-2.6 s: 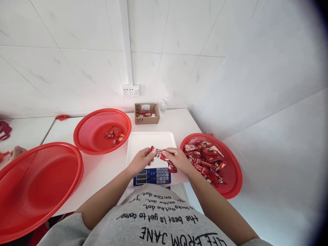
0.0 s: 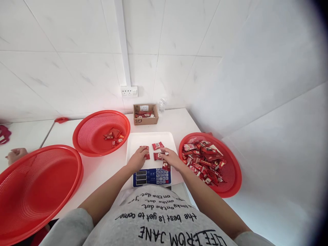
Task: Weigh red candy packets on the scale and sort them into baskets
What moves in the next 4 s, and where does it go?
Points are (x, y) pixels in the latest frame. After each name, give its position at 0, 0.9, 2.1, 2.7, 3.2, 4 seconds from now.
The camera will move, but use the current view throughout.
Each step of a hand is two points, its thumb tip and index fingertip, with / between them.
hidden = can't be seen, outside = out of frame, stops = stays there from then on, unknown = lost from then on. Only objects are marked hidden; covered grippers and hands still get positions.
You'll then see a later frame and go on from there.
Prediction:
dark red candy packet: (158, 156) (158, 155) (155, 159) (152, 158) (146, 163) (157, 170)
dark red candy packet: (166, 165) (170, 153) (160, 153) (161, 152) (191, 160) hidden
left hand: (144, 157)/(150, 153) (158, 157)/(159, 149) (155, 164)/(154, 153) (152, 160)/(153, 157) (149, 161)/(147, 158) (158, 161)/(156, 163)
right hand: (160, 155)/(158, 148) (174, 147)/(172, 145) (163, 159)/(159, 155) (165, 158)/(162, 154) (193, 158)/(190, 152) (187, 165)/(184, 154)

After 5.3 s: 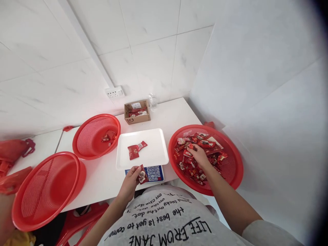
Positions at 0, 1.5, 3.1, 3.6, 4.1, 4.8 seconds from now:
dark red candy packet: (142, 176) (115, 177) hidden hidden hidden hidden
red candy packet with white lettering: (192, 147) (145, 158) stops
left hand: (142, 167)/(142, 170) (114, 168)/(118, 171) (125, 170)/(129, 168) unknown
right hand: (187, 148)/(188, 147) (148, 148)/(150, 149) (179, 155)/(182, 149) (168, 160)/(172, 155) stops

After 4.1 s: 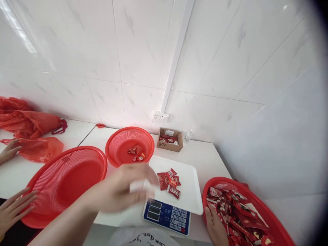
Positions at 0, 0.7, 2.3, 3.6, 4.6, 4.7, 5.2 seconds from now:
red plastic mesh basket: (67, 184) (67, 184) (133, 143) stops
square red candy packet: (163, 181) (163, 181) (163, 181) (177, 179) hidden hidden hidden
small red candy packet: (177, 180) (177, 180) (177, 180) (177, 180) (177, 180) (177, 180) (171, 172)
left hand: (125, 162)/(128, 159) (110, 177)/(119, 164) (132, 159)/(131, 158) (183, 185)/(182, 183) (155, 148)/(154, 146) (166, 160)/(167, 157) (169, 176)/(177, 177)

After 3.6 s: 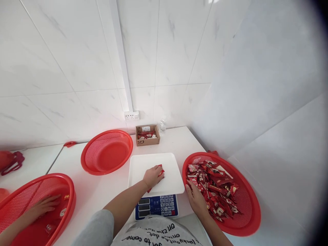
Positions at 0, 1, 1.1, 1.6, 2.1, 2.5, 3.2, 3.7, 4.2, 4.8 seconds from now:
small red candy packet: (160, 171) (160, 171) (160, 171) (153, 166) hidden hidden hidden hidden hidden hidden
left hand: (163, 174)/(163, 173) (131, 150)/(130, 148) (144, 157)/(145, 154) (150, 172)/(158, 169) (114, 169)/(116, 166) (116, 208)/(120, 206) (126, 182)/(129, 183) (127, 182)/(134, 183) (123, 186)/(135, 188) (115, 176)/(122, 176)
right hand: (187, 186)/(186, 181) (187, 185)/(187, 180) (187, 186)/(186, 180) (187, 186)/(187, 182) (186, 187)/(187, 182) (185, 187)/(185, 184) (184, 181)/(185, 173) (172, 160)/(174, 157) unknown

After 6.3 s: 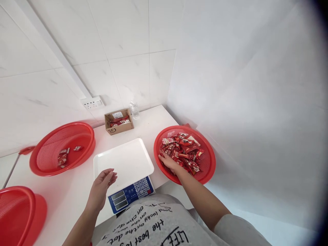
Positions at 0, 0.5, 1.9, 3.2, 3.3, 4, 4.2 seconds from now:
small orange-red candy packet: hidden hidden (135, 155) (121, 153) stops
square red candy packet: hidden hidden (140, 160) (129, 165) stops
oblong red candy packet: hidden hidden (127, 167) hidden hidden (113, 168) (115, 166)
dark red candy packet: hidden hidden hidden (172, 151) (173, 148) (139, 164) (141, 166)
left hand: (114, 171)/(113, 170) (115, 170)/(116, 170) (120, 176)/(119, 170) (128, 170)/(127, 160) (126, 171)/(122, 160) (134, 171)/(131, 158) (140, 169)/(139, 156)
right hand: (159, 156)/(158, 150) (161, 157)/(160, 154) (136, 151)/(136, 147) (170, 155)/(167, 153) (170, 151)/(168, 150) (146, 159)/(144, 155) (152, 161)/(150, 156)

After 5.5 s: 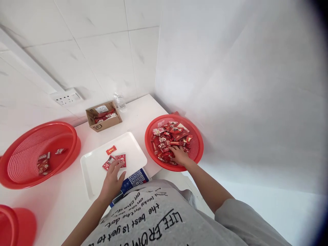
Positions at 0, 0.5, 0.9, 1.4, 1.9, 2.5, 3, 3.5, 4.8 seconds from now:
small orange-red candy packet: (111, 150) (111, 150) (111, 150) (111, 150) (111, 150) (111, 150) (109, 149) (107, 155) hidden
square red candy packet: (121, 161) (121, 161) (121, 161) (121, 161) (124, 161) (122, 163) (121, 164) (119, 170) (119, 167)
oblong red candy packet: (109, 163) (109, 163) (109, 163) (109, 163) (104, 168) (109, 165) (100, 172) hidden hidden
red and white candy packet: hidden (176, 140) (173, 137) (119, 149) (119, 149) (123, 151) (116, 154) (114, 160) hidden
small red candy packet: hidden hidden hidden (133, 156) (130, 157) (128, 164) hidden hidden hidden
left hand: (124, 171)/(124, 163) (121, 170)/(122, 164) (122, 172)/(123, 166) (116, 177)/(115, 166) (125, 159)/(118, 150) (130, 158)/(128, 149) (121, 156)/(115, 148) (117, 163)/(111, 155) (121, 166)/(121, 154)
right hand: (172, 159)/(168, 148) (175, 140)/(178, 145) (171, 137)/(172, 140) (130, 151)/(129, 147) (146, 152)/(145, 144) (147, 159)/(146, 150) (146, 160)/(146, 150) (146, 159)/(146, 150) (148, 163)/(147, 154)

